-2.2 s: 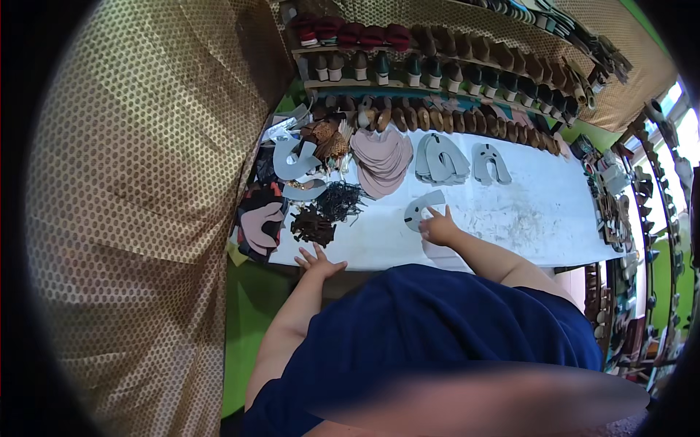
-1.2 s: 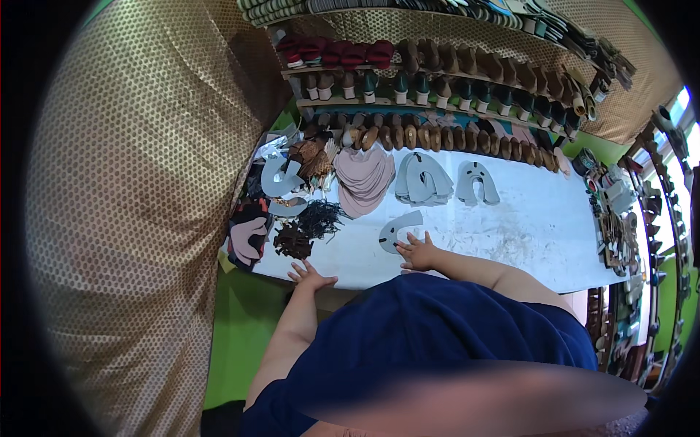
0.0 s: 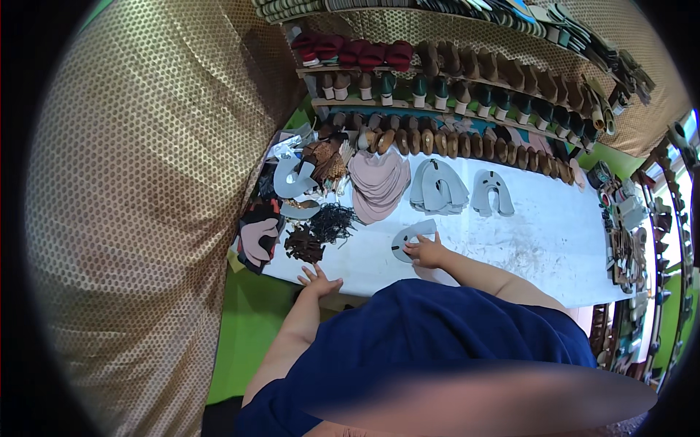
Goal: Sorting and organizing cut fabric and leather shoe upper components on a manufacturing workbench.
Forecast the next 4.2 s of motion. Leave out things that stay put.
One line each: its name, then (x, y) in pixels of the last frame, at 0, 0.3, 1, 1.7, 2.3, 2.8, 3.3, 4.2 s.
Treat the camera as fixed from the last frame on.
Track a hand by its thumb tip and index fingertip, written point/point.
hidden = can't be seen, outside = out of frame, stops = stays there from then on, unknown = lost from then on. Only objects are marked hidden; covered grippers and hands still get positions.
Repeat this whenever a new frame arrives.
gray U-shaped shoe upper: (401, 238) (402, 238) (402, 236) (432, 238) (493, 220) (493, 186) (486, 183) (492, 179)
right hand: (414, 264)/(404, 248) (407, 257)/(401, 237) (402, 245)/(394, 235) (443, 232)/(443, 230) (498, 220)/(499, 215) (491, 196)/(492, 194) (487, 186)/(489, 184) (472, 195)/(480, 179)

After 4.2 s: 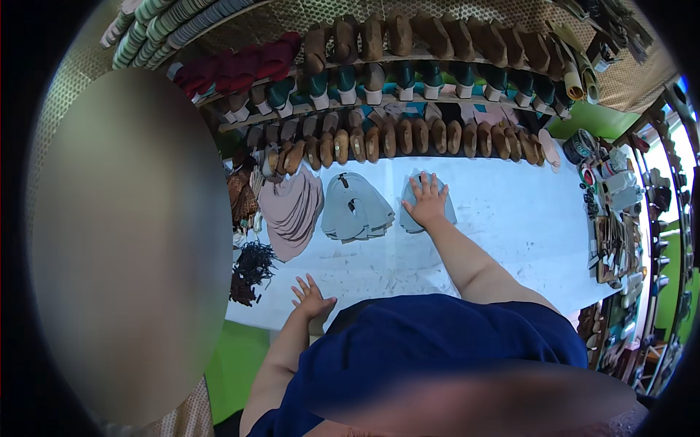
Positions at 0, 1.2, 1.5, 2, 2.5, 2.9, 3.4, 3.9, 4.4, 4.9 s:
gray U-shaped shoe upper: (349, 187) (349, 187) (342, 187) (341, 192) (370, 259) (356, 275) (313, 270) (317, 273) stops
left hand: (338, 302)/(306, 275) (341, 297)/(309, 274) (342, 297)/(310, 273) (342, 295)/(311, 270) (344, 293)/(315, 266) (317, 312)/(295, 283) (314, 317)/(298, 284) (314, 319)/(298, 283) (311, 316)/(296, 288) (265, 300)/(264, 298)
right hand: (405, 202)/(414, 179) (351, 192)/(346, 176) (356, 190)/(350, 184) (363, 209)/(356, 207) (392, 231)/(388, 229) (368, 251)/(367, 250) (322, 290)/(313, 278) (356, 297)/(350, 277) (364, 297)/(357, 276) (365, 296)/(358, 276)

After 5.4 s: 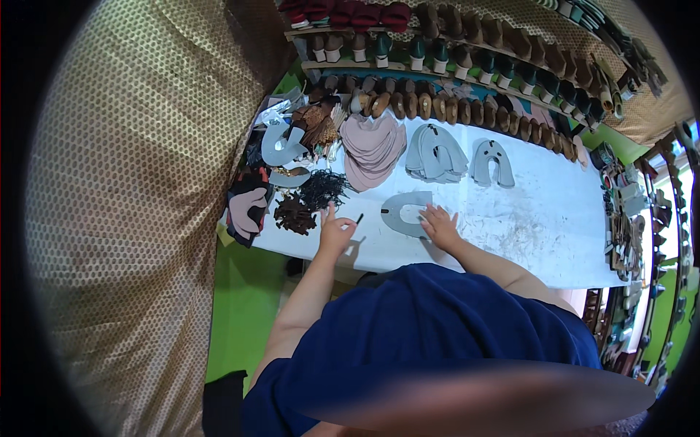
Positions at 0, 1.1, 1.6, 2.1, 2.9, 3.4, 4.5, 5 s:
small dark brown strip: (359, 220) (411, 216) (398, 209) (398, 208) (400, 205) (395, 210) hidden hidden
right hand: (420, 229)/(419, 213) (416, 219)/(416, 216) (401, 210)/(402, 209) (404, 217)/(400, 210) (406, 227)/(399, 212) (405, 228)/(397, 212) (407, 222)/(405, 209) (407, 218)/(405, 208)

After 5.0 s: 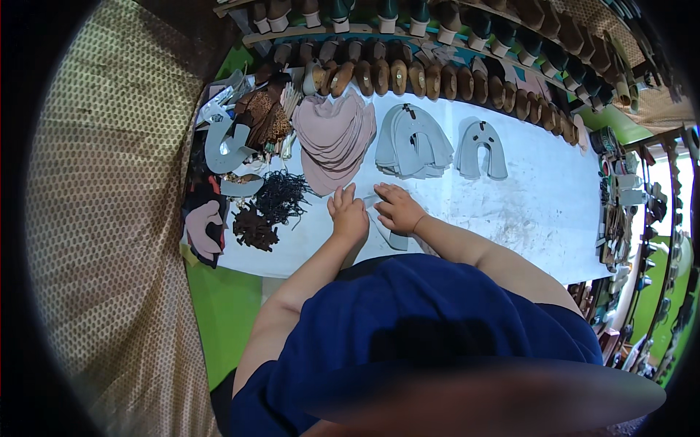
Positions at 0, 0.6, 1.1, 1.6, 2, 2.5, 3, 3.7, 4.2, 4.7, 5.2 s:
small dark brown strip: hidden hidden hidden hidden hidden hidden hidden (345, 219) (368, 226) stops
right hand: (382, 218)/(378, 206) (383, 218)/(378, 206) (382, 219)/(377, 204) (385, 210)/(378, 195) (382, 213)/(378, 196) (382, 212)/(379, 193) (381, 213)/(380, 192) (373, 217)/(371, 204) (368, 230)/(369, 226) (375, 224)/(376, 225) (374, 226)/(375, 226)

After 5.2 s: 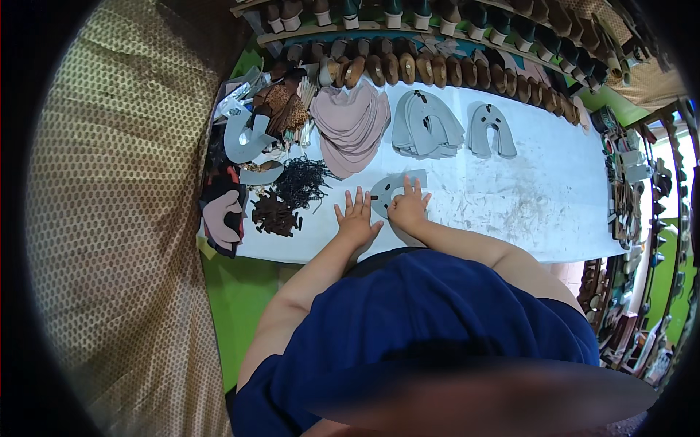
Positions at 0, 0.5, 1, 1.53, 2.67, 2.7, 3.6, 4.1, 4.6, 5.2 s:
right hand: (393, 209)/(394, 209) (394, 220)/(389, 209) (397, 222)/(387, 208) (399, 223)/(389, 209) (397, 229)/(392, 213) (397, 229)/(392, 213) (400, 225)/(392, 201) (398, 223)/(392, 198) (398, 223)/(392, 197) (398, 217)/(395, 189)

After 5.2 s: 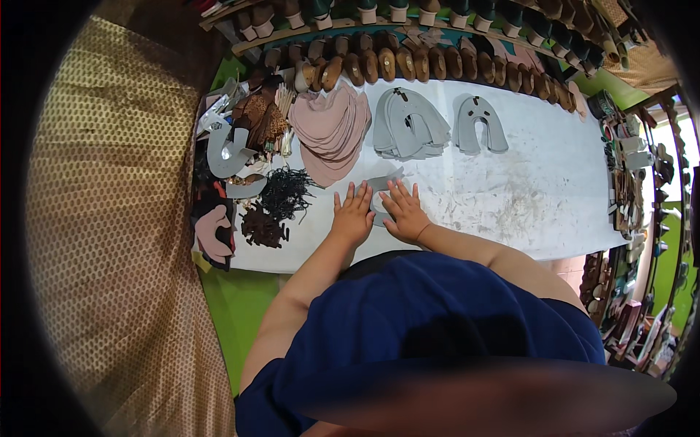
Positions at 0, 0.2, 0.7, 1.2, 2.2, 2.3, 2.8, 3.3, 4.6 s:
left hand: (373, 214)/(369, 187) (371, 216)/(362, 187) (336, 240)/(310, 220) (335, 238)/(309, 219) (330, 241)/(312, 220) (330, 241)/(311, 221) unknown
right hand: (385, 221)/(380, 193) (388, 205)/(393, 175) (406, 184)/(412, 160) (372, 231)/(362, 198) (381, 230)/(365, 203) (379, 228)/(364, 200) (382, 230)/(366, 207) (379, 223)/(366, 198) (370, 194)/(363, 164)

